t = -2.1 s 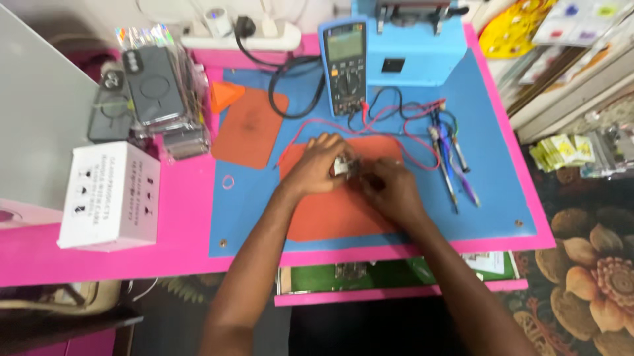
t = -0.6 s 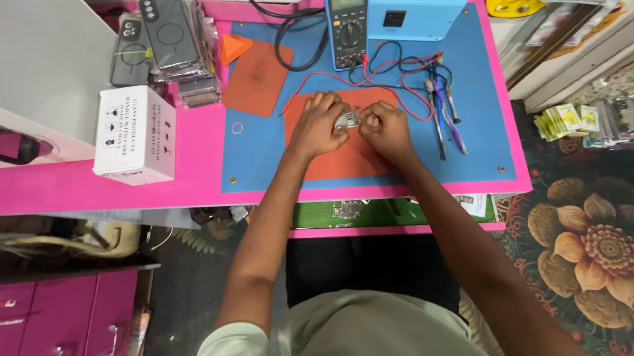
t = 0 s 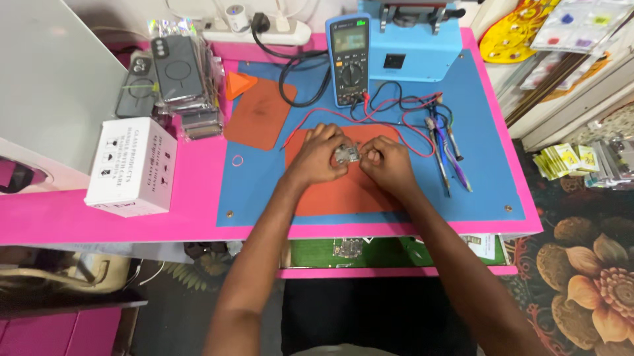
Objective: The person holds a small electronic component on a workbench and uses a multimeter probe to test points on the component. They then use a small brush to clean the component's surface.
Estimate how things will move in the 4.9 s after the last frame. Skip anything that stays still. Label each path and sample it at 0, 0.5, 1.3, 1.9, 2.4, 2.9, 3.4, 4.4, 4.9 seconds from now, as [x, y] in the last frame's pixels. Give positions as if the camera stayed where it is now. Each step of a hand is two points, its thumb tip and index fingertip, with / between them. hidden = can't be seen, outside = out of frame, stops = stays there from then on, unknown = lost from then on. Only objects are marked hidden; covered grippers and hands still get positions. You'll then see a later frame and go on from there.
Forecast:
right hand: [366, 156]/[364, 151] [361, 159]/[362, 157] [361, 158]/[360, 156] [358, 163]/[357, 158] stops

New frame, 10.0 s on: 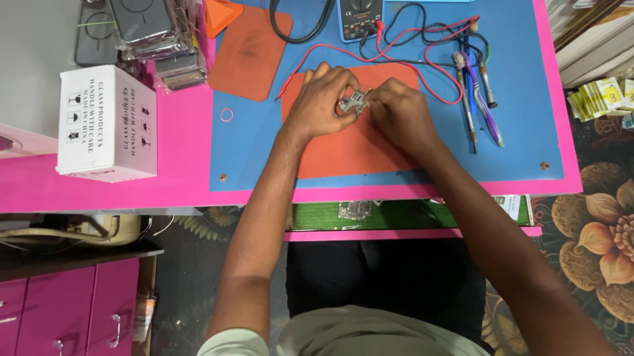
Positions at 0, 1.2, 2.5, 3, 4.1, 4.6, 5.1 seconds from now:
thin metal pick tool: hidden [371, 93] [388, 91] [399, 76] [383, 84] [381, 85] [377, 93]
left hand: [352, 114]/[352, 91] [352, 114]/[352, 93] [363, 125]/[360, 84] [348, 100]/[352, 75] [344, 104]/[347, 75] [339, 110]/[356, 77] [364, 124]/[356, 82]
right hand: [372, 104]/[369, 97] [375, 102]/[373, 97] [389, 93]/[392, 93] [403, 77]/[403, 74] [390, 82]/[385, 81] [390, 84]/[386, 83] [376, 95]/[377, 90]

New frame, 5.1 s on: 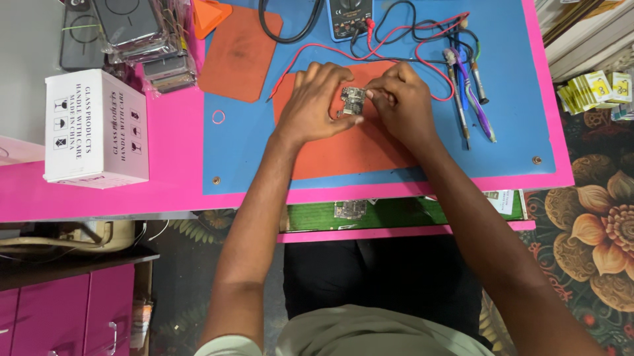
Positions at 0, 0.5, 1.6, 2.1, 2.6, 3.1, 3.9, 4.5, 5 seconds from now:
right hand: [370, 93]/[371, 88] [370, 100]/[366, 93] [361, 109]/[362, 98] [362, 105]/[361, 97] [361, 109]/[361, 100] [363, 110]/[361, 99] [360, 112]/[358, 102] [363, 109]/[360, 100] [364, 105]/[366, 96]

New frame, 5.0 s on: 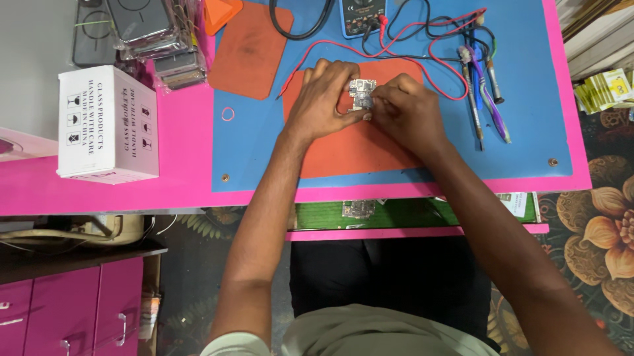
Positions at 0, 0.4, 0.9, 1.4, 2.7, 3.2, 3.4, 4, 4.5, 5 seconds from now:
small phone circuit board: [362, 94] [362, 94] [361, 94] [360, 93] [359, 90] [357, 86] [353, 107] [356, 97] [362, 88] [362, 89]
thin metal pick tool: hidden hidden hidden hidden [387, 77] [401, 71] [397, 76] [376, 90] [379, 91] [377, 96]
left hand: [366, 119]/[356, 78] [368, 120]/[356, 78] [367, 120]/[356, 79] [365, 120]/[355, 79] [351, 110]/[355, 73] [340, 101]/[355, 66] [339, 97]/[355, 61] [343, 108]/[359, 60] [355, 105]/[359, 77] [353, 105]/[362, 78]
right hand: [373, 103]/[375, 94] [373, 105]/[374, 95] [372, 105]/[374, 96] [371, 111]/[375, 101] [390, 80]/[391, 77] [403, 72]/[407, 73] [400, 77]/[402, 78] [379, 93]/[381, 91] [379, 92]/[380, 87] [375, 99]/[376, 95]

